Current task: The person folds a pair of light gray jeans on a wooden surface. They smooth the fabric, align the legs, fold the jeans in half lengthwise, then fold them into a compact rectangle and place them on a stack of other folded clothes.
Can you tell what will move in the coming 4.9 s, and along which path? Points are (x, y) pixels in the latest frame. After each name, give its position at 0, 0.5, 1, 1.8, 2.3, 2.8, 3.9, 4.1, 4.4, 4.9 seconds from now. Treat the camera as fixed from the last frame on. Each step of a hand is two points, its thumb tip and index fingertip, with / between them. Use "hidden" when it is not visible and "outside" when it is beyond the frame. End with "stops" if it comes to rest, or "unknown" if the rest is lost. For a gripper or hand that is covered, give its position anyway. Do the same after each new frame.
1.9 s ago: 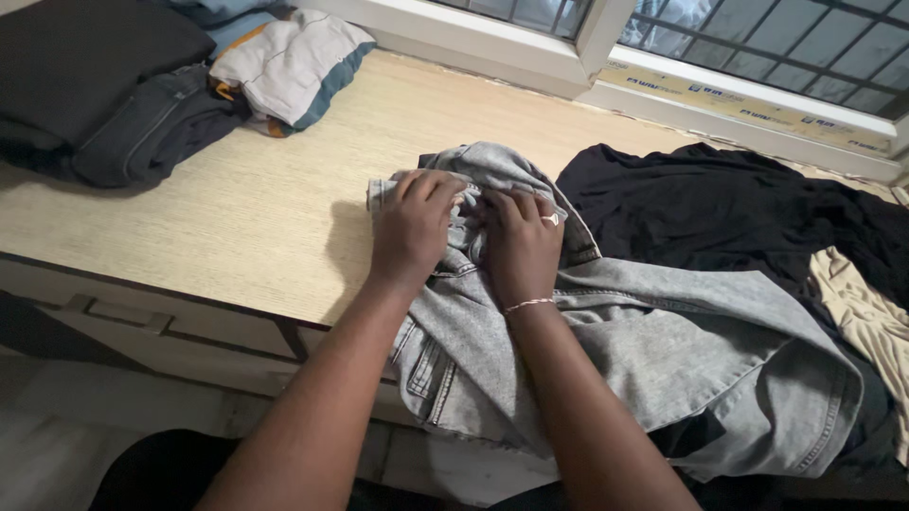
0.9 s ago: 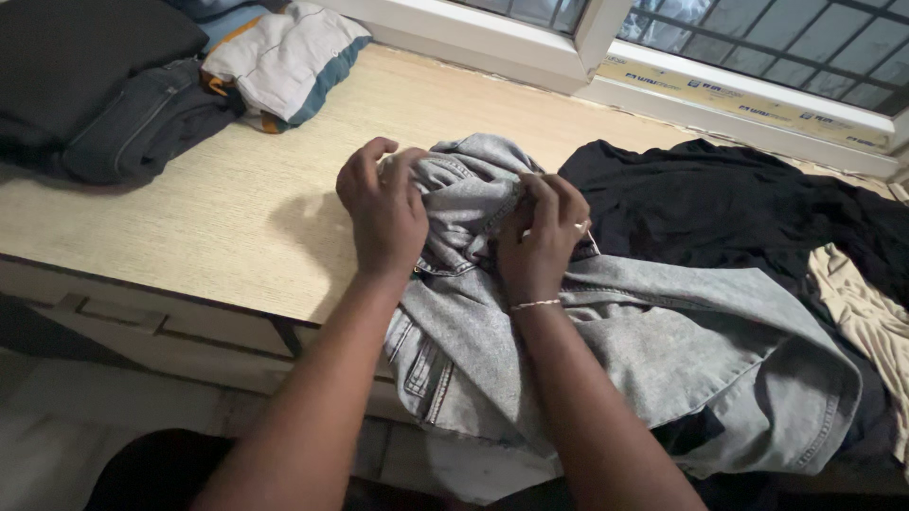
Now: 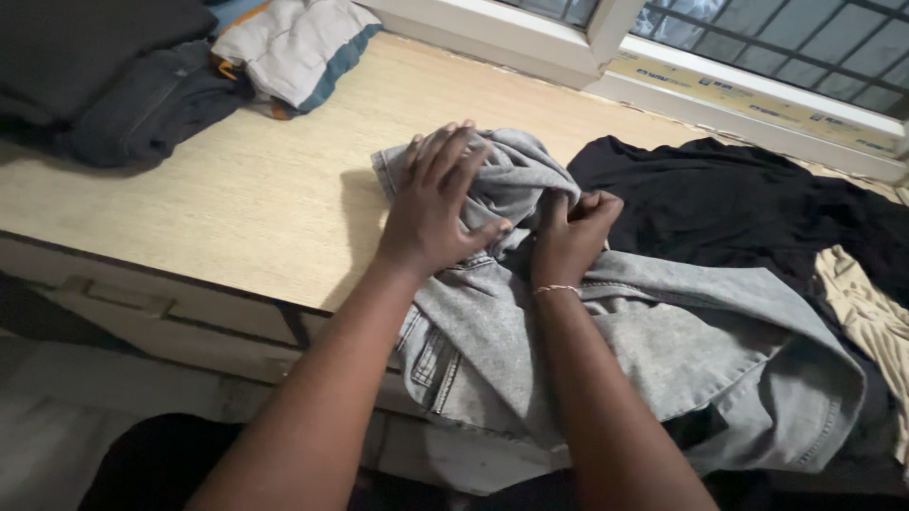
light gray jeans: (589, 321) (584, 324) (588, 323) (576, 306) (580, 303) (585, 303) (586, 302) (585, 305) (574, 306) (585, 313)
left hand: (500, 222)/(483, 149) (497, 249)/(485, 165) (468, 218)/(466, 154) (494, 208)/(461, 132) (438, 178)/(426, 161) (407, 164)/(400, 155) (390, 162)/(400, 156) (384, 159)/(380, 165) (361, 145)/(351, 138) (475, 195)/(472, 158)
right hand: (557, 193)/(583, 201) (528, 208)/(555, 160) (490, 207)/(517, 194) (537, 75)/(543, 74) (518, 216)/(529, 190) (542, 213)/(540, 197) (519, 230)/(521, 216) (509, 246)/(499, 224) (474, 264)/(464, 244) (516, 239)/(511, 213)

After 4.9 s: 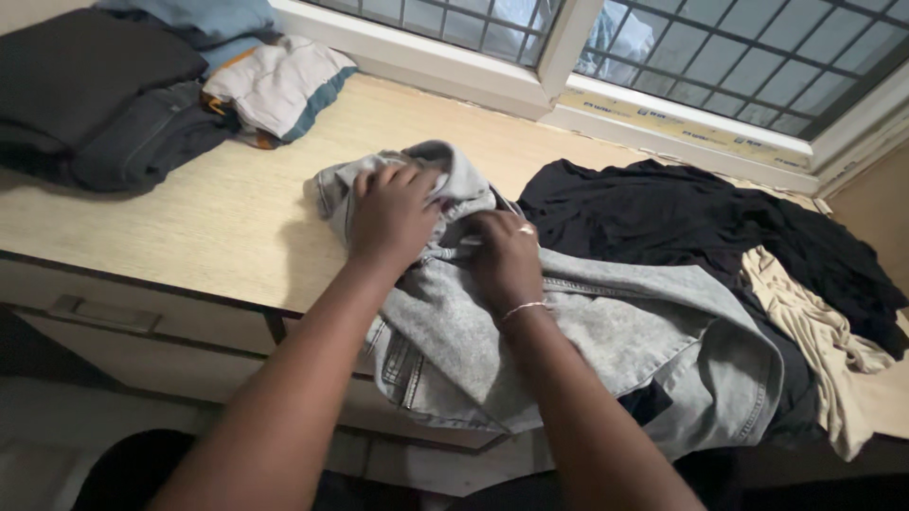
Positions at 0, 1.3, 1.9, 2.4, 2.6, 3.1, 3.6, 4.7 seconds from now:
light gray jeans: (540, 312) (530, 320) (530, 331) (534, 326) (531, 319) (538, 317) (532, 310) (533, 318)
left hand: (438, 209)/(434, 176) (415, 281)/(436, 260) (430, 302)/(433, 268) (408, 260)/(409, 237) (381, 234)/(377, 212) (420, 174)/(403, 186) (284, 92)/(307, 109) (295, 137)/(297, 131)
right hand: (476, 248)/(470, 224) (481, 239)/(484, 211) (486, 218)/(490, 204) (481, 222)/(477, 237) (490, 218)/(485, 232) (485, 221)/(479, 230) (482, 217)/(478, 231) (485, 222)/(485, 227)

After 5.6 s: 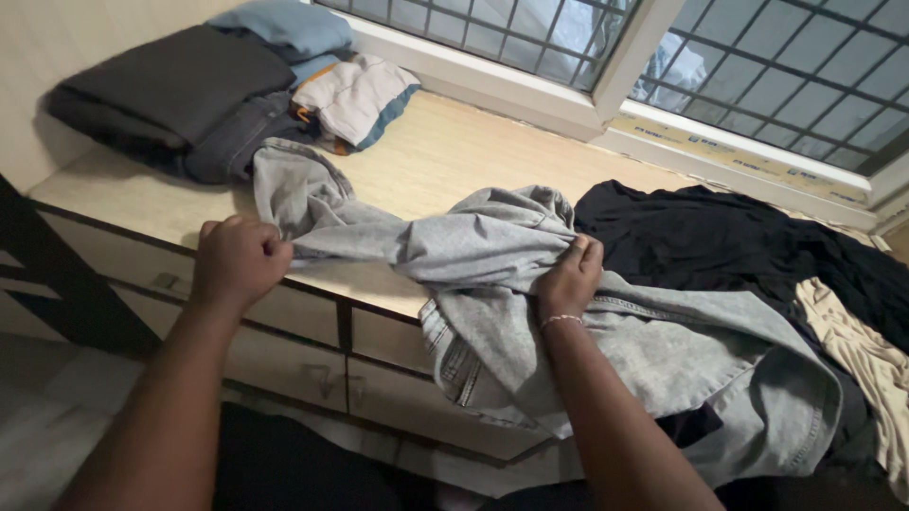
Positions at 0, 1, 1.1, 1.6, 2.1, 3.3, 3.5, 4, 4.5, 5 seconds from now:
light gray jeans: (568, 321) (568, 329) (566, 323) (553, 324) (541, 314) (540, 309) (535, 311) (545, 306) stops
left hand: (285, 241)/(273, 252) (414, 263)/(402, 225) (413, 259)/(393, 223) (410, 268)/(395, 252) (365, 206)/(350, 215) (422, 222)/(395, 191) (441, 257)/(423, 230) (294, 181)/(283, 179) (417, 244)/(436, 204) (384, 146)/(394, 137)
right hand: (582, 234)/(570, 238) (525, 234)/(535, 253) (531, 234)/(536, 243) (470, 226)/(489, 211) (571, 165)/(568, 173) (520, 167)/(526, 169) (520, 196)/(525, 186) (486, 240)/(525, 211) (490, 253)/(497, 221) (482, 240)/(500, 217)

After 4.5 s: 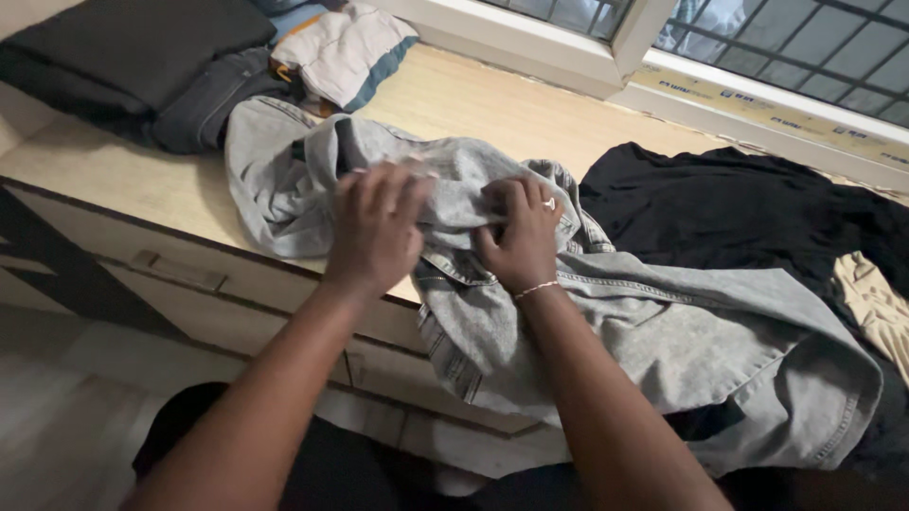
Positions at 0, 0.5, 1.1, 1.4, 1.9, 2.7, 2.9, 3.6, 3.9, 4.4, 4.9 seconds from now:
light gray jeans: (547, 295) (543, 292) (541, 297) (537, 295) (528, 289) (545, 293) (544, 292) (542, 290) (586, 297) (614, 308) (623, 312)
left hand: (405, 220)/(423, 176) (364, 111)/(375, 100) (426, 226)/(412, 220) (425, 253)/(428, 226) (407, 204)/(390, 203) (425, 232)/(402, 228) (432, 243)/(410, 210) (416, 131)/(383, 101) (669, 117)/(670, 100) (483, 169)/(484, 129) (490, 263)/(490, 202)
right hand: (485, 229)/(492, 193) (476, 215)/(495, 189) (479, 210)/(494, 200) (480, 206)/(493, 199) (453, 265)/(483, 239) (586, 195)/(544, 199) (561, 214)/(523, 223) (487, 260)/(483, 271) (490, 266)/(486, 272) (556, 232)/(530, 226) (573, 224)/(544, 231)

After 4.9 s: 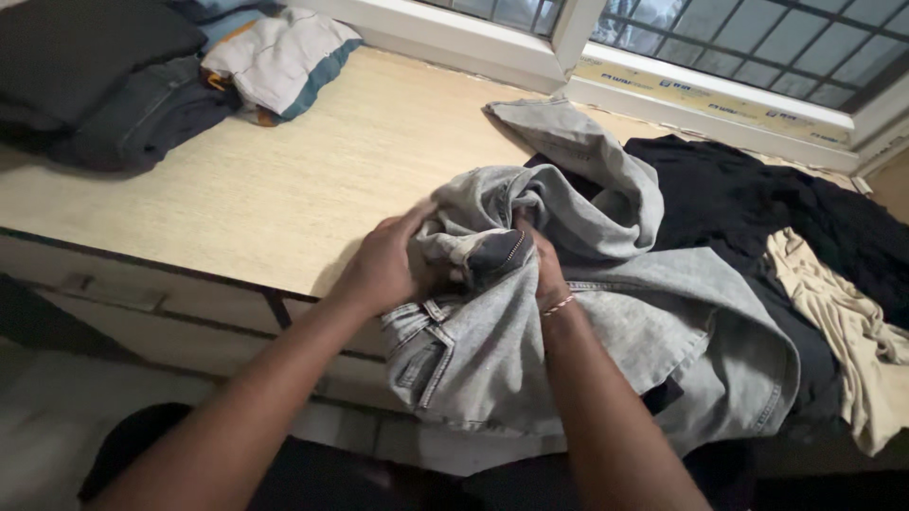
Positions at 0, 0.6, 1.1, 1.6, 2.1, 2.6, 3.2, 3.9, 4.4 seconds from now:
light gray jeans: (568, 305) (534, 323) (500, 331) (519, 324) (526, 328) (528, 339) (519, 340) (522, 333) (518, 332)
left hand: (432, 266)/(428, 205) (360, 170)/(373, 204) (342, 208)/(351, 142) (357, 227)/(348, 208) (356, 235)/(339, 212) (310, 258)/(303, 244) (286, 217)/(271, 207) (409, 285)/(398, 288) (410, 264)/(396, 265)
right hand: (519, 222)/(492, 231) (509, 233)/(476, 231) (528, 182)/(513, 201) (462, 248)/(472, 238) (364, 348)/(422, 298) (439, 310)/(425, 267) (433, 294)/(430, 258) (428, 275)/(434, 252) (422, 258)/(430, 255)

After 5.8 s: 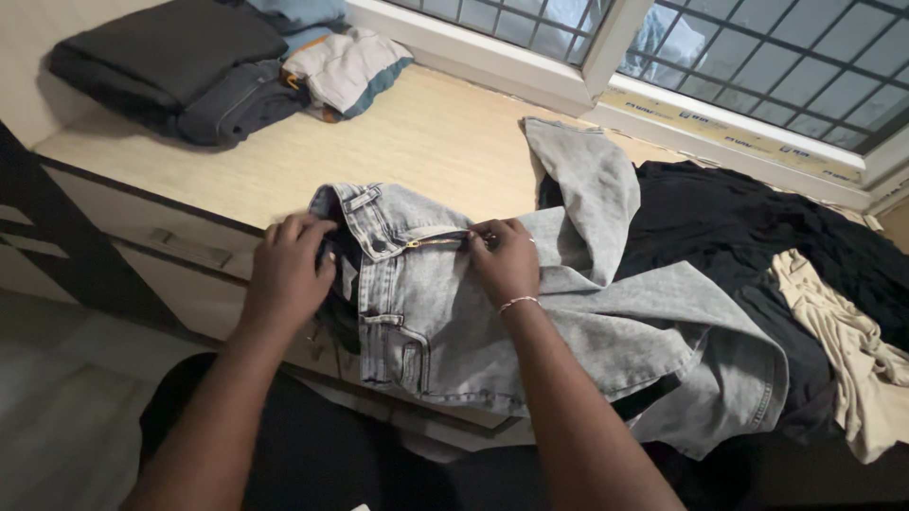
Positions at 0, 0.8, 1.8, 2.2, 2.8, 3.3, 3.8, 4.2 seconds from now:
light gray jeans: (547, 309) (547, 306) (544, 308) (539, 309) (533, 304) (513, 310) (305, 321) (374, 293)
left hand: (333, 259)/(331, 224) (403, 269)/(394, 245) (354, 272)/(370, 240) (350, 262)/(358, 213) (344, 238)/(325, 192) (329, 205)/(335, 191) (198, 49)/(200, 38) (296, 121)/(302, 149)
right hand: (473, 235)/(474, 230) (461, 266)/(444, 244) (454, 274)/(436, 243) (452, 275)/(440, 244) (486, 227)/(506, 205) (413, 253)/(439, 255) (239, 257)/(200, 288) (417, 171)/(405, 174)

